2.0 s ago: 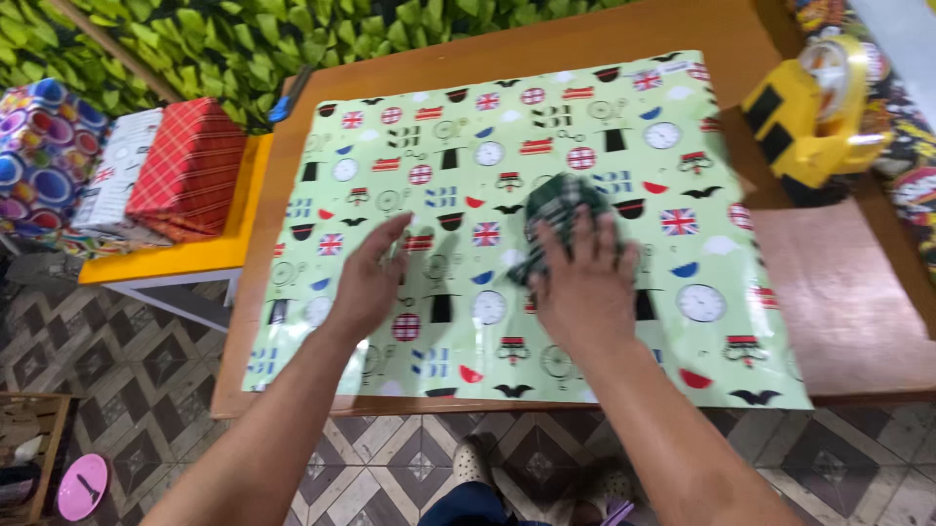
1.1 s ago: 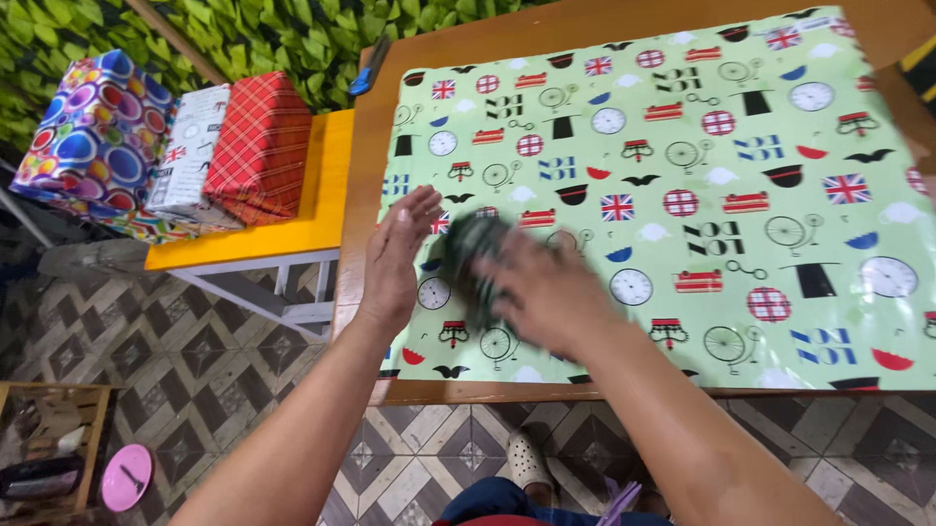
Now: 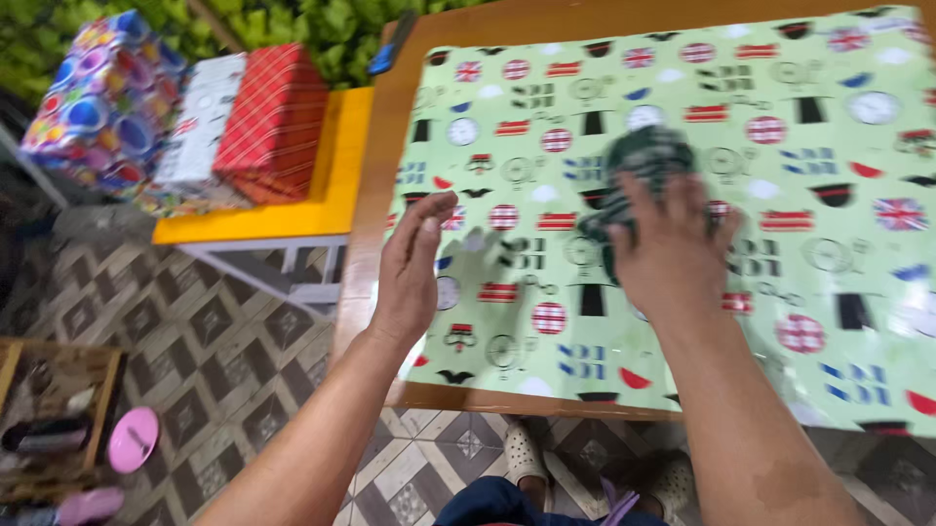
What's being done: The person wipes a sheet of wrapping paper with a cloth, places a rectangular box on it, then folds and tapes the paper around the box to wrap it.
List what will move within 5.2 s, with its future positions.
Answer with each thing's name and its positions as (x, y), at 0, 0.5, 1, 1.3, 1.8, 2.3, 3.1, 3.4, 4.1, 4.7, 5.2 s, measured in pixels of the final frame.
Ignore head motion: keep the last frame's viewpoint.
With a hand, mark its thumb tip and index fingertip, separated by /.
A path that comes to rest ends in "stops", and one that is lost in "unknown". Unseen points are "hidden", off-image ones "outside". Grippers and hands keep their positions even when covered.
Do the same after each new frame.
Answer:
green London-print wrapping paper sheet: (680, 219) (665, 205) (709, 198) (796, 194) (854, 167) outside (697, 143) (679, 176) (693, 171) stops
green plaid cloth: (641, 183) (853, 261) outside outside outside outside outside outside outside outside (781, 193)
left hand: (433, 220)/(451, 198) (749, 304)/(780, 244) (904, 309)/(907, 240) outside outside unknown
right hand: (611, 230)/(625, 174) (803, 320)/(809, 259) outside outside outside (925, 145)/outside (710, 331)/(675, 271) (734, 287)/(734, 233) outside outside (901, 214)/(904, 147)

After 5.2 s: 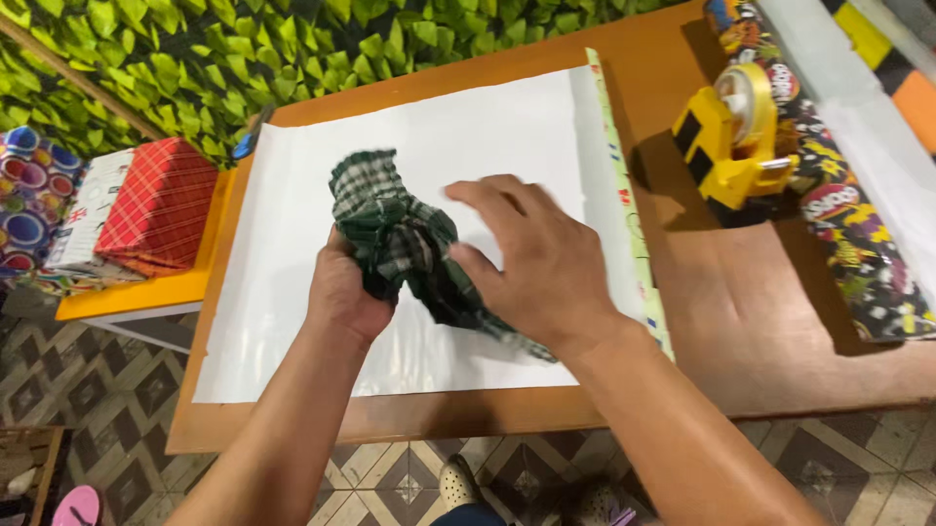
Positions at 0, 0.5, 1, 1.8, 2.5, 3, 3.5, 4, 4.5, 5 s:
green London-print wrapping paper sheet: (431, 219) (423, 236) (440, 232) (444, 230) (445, 224) (452, 226) (423, 226) (436, 234) (437, 228) (432, 219)
green plaid cloth: (407, 245) (459, 362) (305, 284) (318, 296) (278, 243) (238, 273) (337, 296) (599, 280) (543, 256) (339, 276)
left hand: (365, 215)/(384, 201) (473, 326)/(480, 271) (349, 288)/(318, 241) (341, 333)/(337, 281) (293, 306)/(291, 268) (251, 304)/(246, 269) (301, 281)/(310, 245) (355, 312)/(335, 259) (363, 318)/(337, 257) (394, 277)/(380, 227)
right hand: (462, 258)/(451, 209) (512, 293)/(492, 248) (419, 284)/(407, 255) (398, 292)/(402, 257) (415, 300)/(412, 254) (403, 281)/(408, 253) (331, 328)/(326, 286) (572, 276)/(599, 238) (525, 262)/(543, 221) (422, 251)/(396, 200)

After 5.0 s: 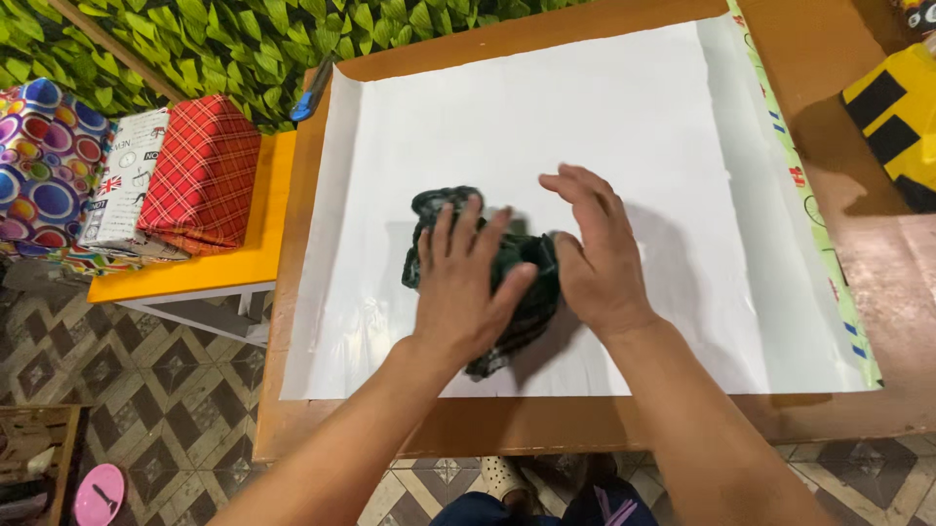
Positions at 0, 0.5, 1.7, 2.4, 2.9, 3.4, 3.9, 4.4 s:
green London-print wrapping paper sheet: (556, 205) (532, 217) (514, 230) (526, 231) (547, 259) (584, 279) (515, 288) (517, 289)
green plaid cloth: (490, 278) (387, 225) (390, 112) (507, 159) (541, 170) (782, 177) (720, 175) (715, 142)
left hand: (523, 273)/(498, 216) (437, 231)/(410, 184) (421, 141)/(412, 101) (498, 211)/(519, 149) (501, 186)/(488, 146) (546, 238)/(501, 190) (500, 252)/(469, 207) (515, 260)/(495, 212)
right hand: (561, 243)/(535, 185) (558, 244)/(554, 213) (466, 262)/(488, 206) (473, 275)/(508, 221) (538, 240)/(546, 189) (725, 233)/(760, 193) (645, 241)/(655, 190) (643, 185)/(673, 126)

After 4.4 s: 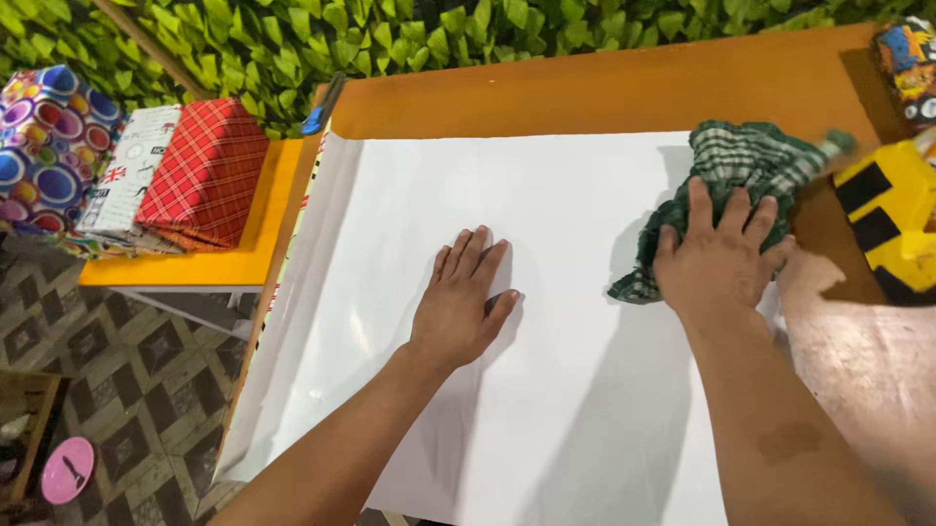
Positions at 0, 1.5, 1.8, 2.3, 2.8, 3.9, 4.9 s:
green London-print wrapping paper sheet: (512, 321) (504, 308) (515, 314) (523, 316) (545, 357) (604, 272) (530, 258)
green plaid cloth: (727, 197) (630, 176) (695, 218) (771, 312) (796, 364) (738, 145) (670, 135)
left hand: (513, 293)/(498, 242) (520, 296)/(497, 249) (517, 293)/(496, 246) (517, 296)/(497, 250) (587, 328)/(592, 279) (765, 191)/(766, 122) (691, 184)/(689, 117)
right hand: (650, 230)/(686, 176) (599, 216)/(618, 168) (645, 259)/(687, 214) (707, 353)/(757, 309) (733, 408)/(773, 348) (800, 379)/(824, 312) (731, 319)/(761, 269)

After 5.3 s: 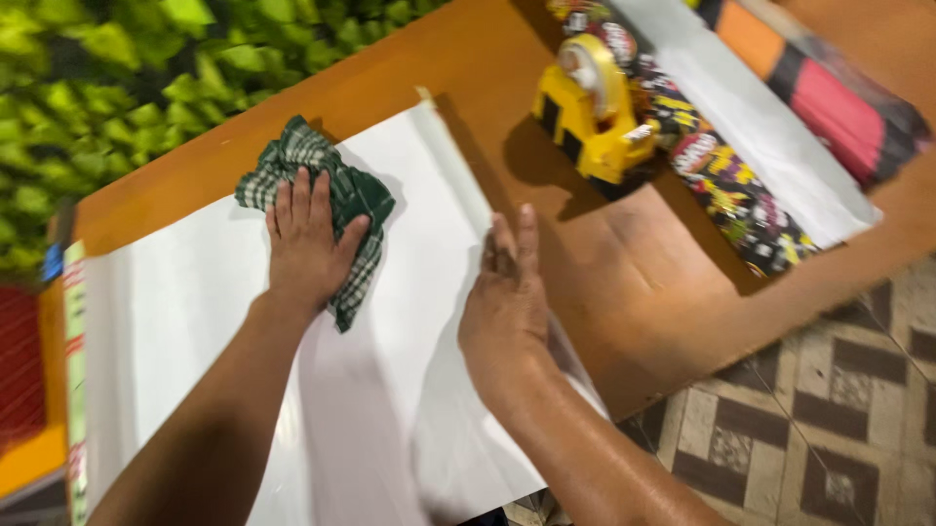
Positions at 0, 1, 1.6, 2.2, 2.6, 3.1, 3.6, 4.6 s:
green London-print wrapping paper sheet: (314, 343) (303, 351) (303, 356) (282, 345) (296, 330) (291, 342) (311, 380) (298, 334)
green plaid cloth: (319, 202) (203, 225) (211, 350) (179, 222) (418, 156) (370, 197) (376, 343) (514, 276)
left hand: (364, 222)/(320, 174) (249, 228)/(200, 198) (260, 360)/(200, 325) (229, 219)/(172, 194) (446, 195)/(420, 135) (390, 242)/(373, 184) (380, 341)/(362, 314) (496, 283)/(497, 231)
right hand: (481, 299)/(493, 254) (317, 373)/(320, 304) (313, 376)/(318, 309) (313, 373)/(317, 305) (366, 311)/(372, 273) (390, 358)/(404, 304) (383, 357)/(402, 299) (536, 279)/(519, 231)

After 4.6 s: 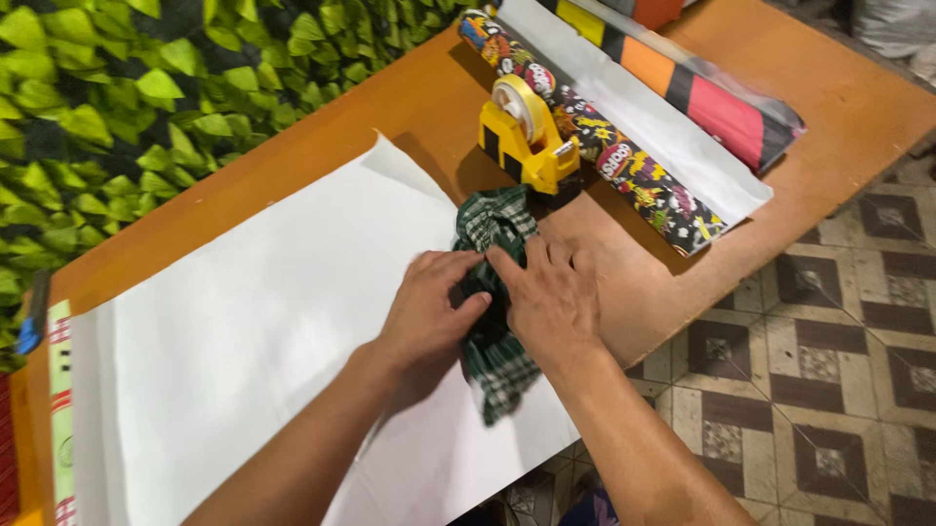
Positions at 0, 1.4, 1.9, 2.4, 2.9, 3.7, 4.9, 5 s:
green London-print wrapping paper sheet: (300, 365) (322, 370) (301, 365) stops
green plaid cloth: (497, 292) (728, 57) (728, 57) (728, 57) (728, 57) (728, 57) (519, 168) (439, 243)
black rectangular product box: hidden outside outside outside outside (427, 78) (326, 305) (290, 336)
left hand: (480, 295)/(474, 248) (466, 336)/(419, 293) (429, 246)/(424, 227) (603, 87)/(600, 65) (619, 73)/(616, 50) (399, 126)/(428, 87) (271, 300)/(310, 259) (221, 355)/(265, 305)
right hand: (516, 286)/(494, 245) (485, 267)/(472, 249) (530, 170)/(541, 119) outside outside (586, 114)/(601, 36) (352, 313)/(305, 265) (294, 410)/(227, 364)

